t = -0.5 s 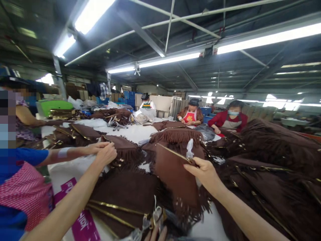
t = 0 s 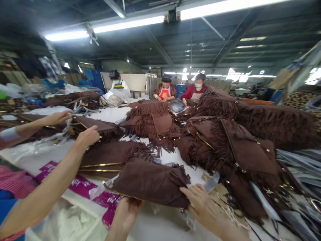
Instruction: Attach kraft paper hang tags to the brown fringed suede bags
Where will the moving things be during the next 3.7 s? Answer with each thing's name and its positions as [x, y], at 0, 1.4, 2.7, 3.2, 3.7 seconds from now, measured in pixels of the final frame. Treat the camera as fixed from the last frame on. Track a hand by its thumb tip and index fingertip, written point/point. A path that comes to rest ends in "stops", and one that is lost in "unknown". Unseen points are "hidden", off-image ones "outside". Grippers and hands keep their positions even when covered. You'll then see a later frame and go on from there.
brown fringed suede bag: [150, 182] [150, 185] stops
right hand: [191, 202]/[180, 190] [219, 225]/[216, 217] [221, 236]/outside outside/[198, 232] [204, 233]/[198, 235]

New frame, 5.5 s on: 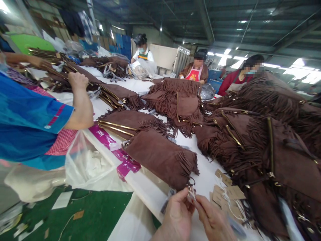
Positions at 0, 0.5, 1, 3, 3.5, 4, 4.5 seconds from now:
kraft paper hang tag: hidden hidden [212, 208] [188, 198] [185, 199] [185, 193] [184, 200]
left hand: [186, 189]/[188, 188] [189, 196]/[188, 190] [187, 194]/[185, 192] [179, 202]/[184, 195] [178, 203]/[184, 200] [178, 203]/[180, 203] [176, 204]/[176, 204]
right hand: [198, 206]/[193, 200] [207, 210]/[201, 194] [211, 206]/[204, 185] [196, 206]/[191, 215] [192, 199]/[189, 209] [184, 198]/[187, 212] [187, 196]/[185, 206]

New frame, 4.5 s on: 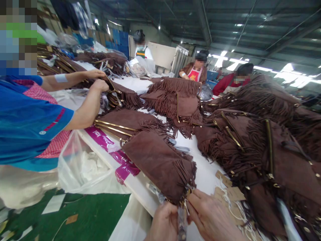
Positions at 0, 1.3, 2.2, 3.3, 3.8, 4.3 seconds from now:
brown fringed suede bag: [159, 164] [161, 162] [166, 162] stops
kraft paper hang tag: [188, 204] [194, 199] [199, 201] [196, 199] [195, 202] [194, 207]
left hand: [179, 210]/[180, 209] [181, 199]/[190, 205] [180, 199]/[185, 203] [183, 199]/[183, 206] [179, 200]/[184, 212] [183, 221]/[185, 214]
right hand: [191, 201]/[189, 211] [191, 219]/[183, 215] [189, 208]/[180, 203] [183, 205]/[179, 210] [200, 217]/[198, 224] [206, 235]/outside

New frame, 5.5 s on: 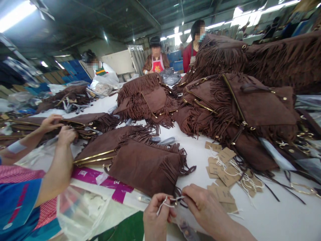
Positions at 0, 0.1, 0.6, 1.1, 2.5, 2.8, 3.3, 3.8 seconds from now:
kraft paper hang tag: [187, 203] hidden hidden hidden [191, 214] [192, 205] [182, 204] [176, 203]
left hand: [170, 197]/[171, 199] [170, 197]/[171, 200] [167, 200]/[167, 202] [169, 202]/[167, 204] [165, 211]/[166, 210] [166, 220]/[166, 218] [180, 231]/[192, 230] [179, 220]/[186, 222]
right hand: [187, 195]/[184, 202] [186, 197]/[183, 204] [182, 202]/[177, 207] [175, 202]/[173, 211] [180, 199]/[177, 197] [184, 198]/[182, 194] [179, 199]/[174, 192] [175, 199]/[169, 202]

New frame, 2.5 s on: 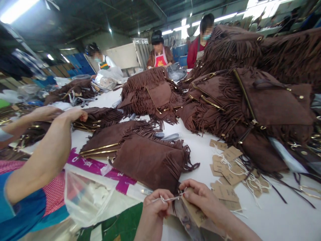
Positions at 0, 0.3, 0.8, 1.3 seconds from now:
kraft paper hang tag: [195, 210] [195, 201] [185, 199] [179, 198]
left hand: [168, 204]/[169, 204] [168, 213]/[169, 212] [183, 225]/[194, 225] [182, 215]/[189, 217]
right hand: [183, 194]/[180, 192] [188, 193]/[185, 189] [183, 195]/[177, 187] [179, 194]/[172, 196]

